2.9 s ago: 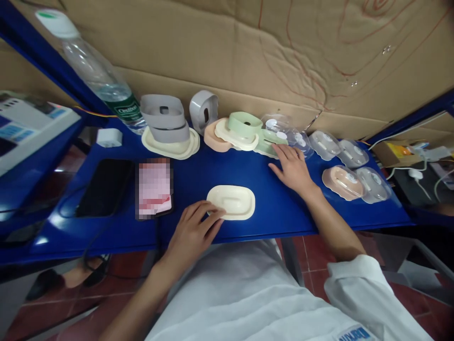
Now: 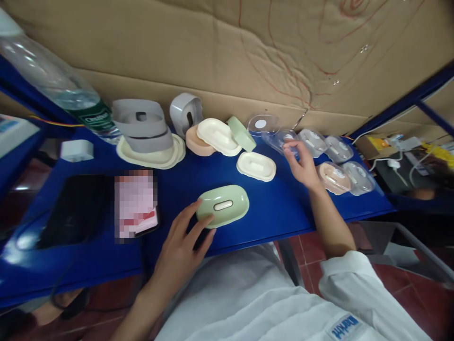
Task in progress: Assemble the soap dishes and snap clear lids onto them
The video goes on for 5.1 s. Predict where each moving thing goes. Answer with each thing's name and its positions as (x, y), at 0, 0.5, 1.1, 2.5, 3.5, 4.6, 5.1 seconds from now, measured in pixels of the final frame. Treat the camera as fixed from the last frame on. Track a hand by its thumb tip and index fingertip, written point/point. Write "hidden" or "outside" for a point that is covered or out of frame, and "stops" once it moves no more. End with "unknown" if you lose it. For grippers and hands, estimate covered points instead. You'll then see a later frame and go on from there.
green soap dish insert: (223, 206) (224, 210) (224, 208) (293, 170) (298, 170) stops
clear lid with sticker: (282, 143) (220, 186) (223, 203) (296, 167) (302, 166) stops
cream soap dish base: (256, 167) (256, 167) (256, 167) (256, 167) (224, 209) hidden hidden
green soap dish insert: (242, 134) (242, 134) (242, 134) (242, 134) (245, 137) (213, 205) (216, 208)
clear lid with sticker: (262, 124) (262, 124) (262, 124) (262, 124) (262, 124) (259, 125) (262, 153)
left hand: (208, 229)/(212, 218) (213, 231)/(211, 208) (210, 230)/(213, 210) (213, 232)/(212, 208) (211, 231)/(213, 227) (209, 229)/(215, 213) (209, 230)/(213, 216)
right hand: (284, 149)/(281, 149) (249, 184)/(241, 178) (244, 211)/(229, 190) (291, 179)/(295, 162) (256, 164)/(252, 150) (261, 142)/(256, 128) (263, 159)/(260, 153)

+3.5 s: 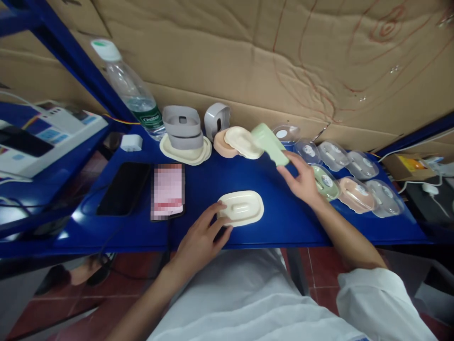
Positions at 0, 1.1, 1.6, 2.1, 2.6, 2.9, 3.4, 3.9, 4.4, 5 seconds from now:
green soap dish insert: (270, 144) (238, 200) (240, 203) (236, 204) (244, 190) (240, 194) (274, 166) (281, 154) stops
clear lid with sticker: (285, 134) (281, 135) (282, 161) (239, 207) (247, 187) (243, 190) (277, 163) (283, 150) stops
cream soap dish base: (243, 142) (243, 142) (243, 142) (243, 142) (243, 142) (243, 142) (243, 142) (246, 152) (231, 205) (233, 212)
peach soap dish insert: (223, 146) (223, 146) (223, 146) (223, 146) (223, 146) (223, 146) (223, 146) (223, 146) (223, 146) (234, 179)
left hand: (227, 226)/(230, 222) (225, 224)/(233, 209) (225, 224)/(231, 212) (229, 226)/(228, 204) (229, 226)/(229, 204) (228, 225)/(231, 206) (228, 226)/(232, 212) (226, 225)/(228, 206) (228, 225)/(233, 213) (228, 225)/(220, 201)
right hand: (275, 169)/(273, 157) (282, 151)/(279, 137) (283, 167)/(280, 160) (245, 226)/(234, 205) (254, 206)/(243, 188) (250, 210)/(240, 191) (275, 179)/(281, 156) (262, 164)/(255, 160) (248, 195)/(236, 173) (248, 192)/(235, 189)

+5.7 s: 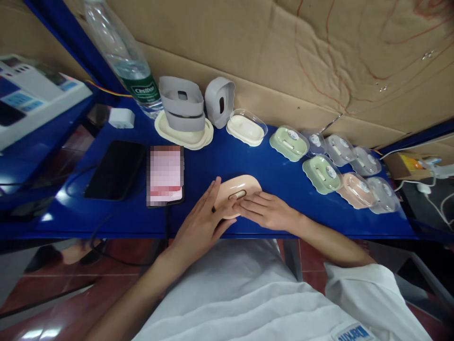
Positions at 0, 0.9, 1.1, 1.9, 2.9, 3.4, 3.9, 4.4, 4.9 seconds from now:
peach soap dish insert: (237, 194) (240, 196) (242, 194) (239, 192) (244, 187) (289, 155) stops
clear lid with sticker: (249, 123) (250, 178) (243, 179) (241, 192) (244, 186) (290, 152) stops
clear lid with sticker: (315, 142) (315, 142) (315, 142) (315, 142) (315, 142) (315, 142) (311, 141) (312, 139) (318, 133)
left hand: (231, 217)/(237, 197) (228, 215)/(223, 185) (228, 214)/(225, 186) (225, 214)/(227, 188) (227, 211)/(219, 180) (224, 210)/(227, 196) (225, 210)/(229, 201) stops
right hand: (245, 213)/(232, 212) (270, 162)/(261, 167) (263, 170)/(251, 168) (250, 215)/(235, 193) (246, 210)/(237, 184) (299, 159)/(295, 144) (300, 153)/(311, 136) (303, 156)/(305, 133) (311, 152)/(317, 126)

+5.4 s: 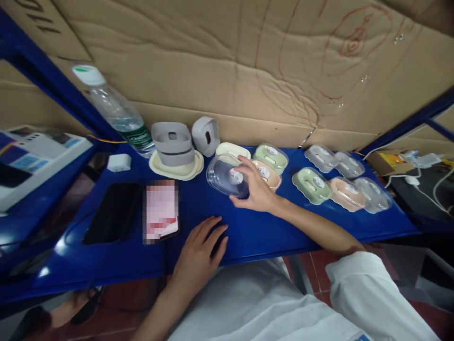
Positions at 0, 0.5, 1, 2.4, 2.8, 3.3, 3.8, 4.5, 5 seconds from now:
cream soap dish base: (233, 151) (233, 151) (230, 154) (238, 232) (228, 239) hidden hidden hidden hidden
gray soap dish insert: (206, 135) (206, 135) (206, 135) (228, 149) (249, 225) (238, 231) (235, 229) (235, 233) (236, 236)
clear lid with sticker: (229, 176) (216, 209) (217, 191) (217, 191) (217, 191) (217, 191) (216, 181) (232, 229) (233, 233)
clear lid with sticker: (227, 180) (217, 215) (218, 216) (205, 198) stops
left hand: (222, 237)/(227, 227) (217, 234)/(219, 216) (219, 233)/(225, 220) (228, 251)/(235, 233) (230, 248)/(236, 228) (234, 254)/(237, 236) (230, 249)/(225, 221) (228, 252)/(228, 218) (229, 253)/(234, 223)
right hand: (231, 195)/(233, 169) (231, 231)/(215, 200) (234, 170)/(231, 163) (241, 157)/(236, 151) (260, 250)/(251, 237) (257, 242)/(243, 233) (229, 198)/(224, 180) (253, 250)/(238, 242) (265, 252)/(241, 255)

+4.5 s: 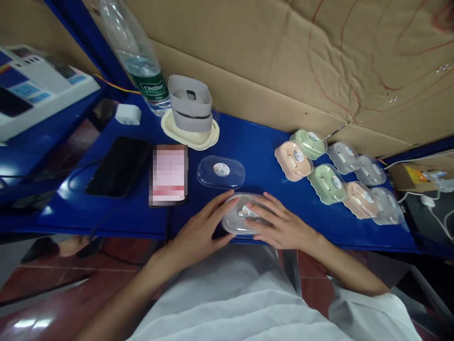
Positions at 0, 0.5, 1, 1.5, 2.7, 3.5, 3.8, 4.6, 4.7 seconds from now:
gray soap dish insert: (244, 215) (246, 219) (266, 194) (266, 152) stops
clear lid with sticker: (246, 211) (247, 217) (269, 191) (268, 147) stops
clear lid with sticker: (221, 171) (221, 171) (221, 171) (218, 175) (223, 184) (215, 181) stops
gray soap dish insert: (190, 95) (190, 95) (190, 95) (190, 95) hidden (253, 212) (250, 203) (254, 211) (254, 214)
cream soap dish base: (189, 136) (189, 136) (189, 136) (189, 136) (189, 136) (195, 119) (288, 187) (251, 233) hidden
left hand: (231, 231)/(238, 199) (231, 232)/(243, 205) (229, 221)/(235, 195) (220, 212)/(225, 190) (237, 224)/(249, 204) (237, 230)/(242, 220) (231, 223)/(237, 213) (240, 237)/(243, 223) (239, 236)/(243, 226)
right hand: (255, 235)/(244, 224) (267, 239)/(245, 237) (261, 213)/(258, 192) (225, 183)/(215, 177) unknown

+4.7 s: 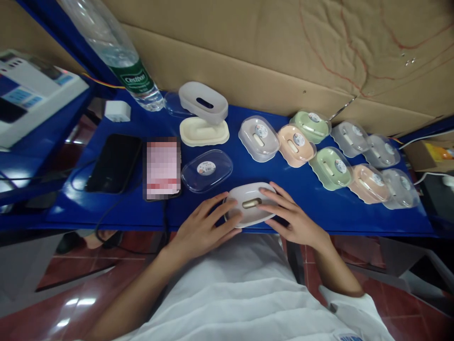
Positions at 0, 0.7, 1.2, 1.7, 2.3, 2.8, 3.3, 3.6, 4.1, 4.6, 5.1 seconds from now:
clear lid with sticker: (206, 170) (208, 170) (238, 189) (244, 193) (242, 190) (238, 203) (242, 214) (252, 196) (248, 188) (242, 184) (243, 185)
gray soap dish insert: (250, 204) (274, 178) (281, 168) (281, 157) (281, 156) (260, 173) (241, 181) (238, 183) (245, 187) (241, 188) (241, 189)
left hand: (236, 225)/(239, 216) (224, 204)/(228, 186) (230, 218)/(243, 212) (228, 212)/(242, 195) (229, 211)/(240, 194) (217, 216)/(224, 205) (224, 233)/(227, 215) (229, 223)/(223, 184) (231, 209)/(233, 187) (228, 205)/(226, 187) (232, 208)/(228, 193)
right hand: (267, 219)/(255, 207) (273, 199)/(275, 181) (286, 198)/(283, 176) (277, 189)/(271, 170) (272, 191)/(271, 167) (267, 201)/(262, 180) (253, 220)/(244, 202) (271, 207)/(259, 195) (260, 216)/(250, 173) (253, 207)/(248, 172) (253, 206)/(247, 174)

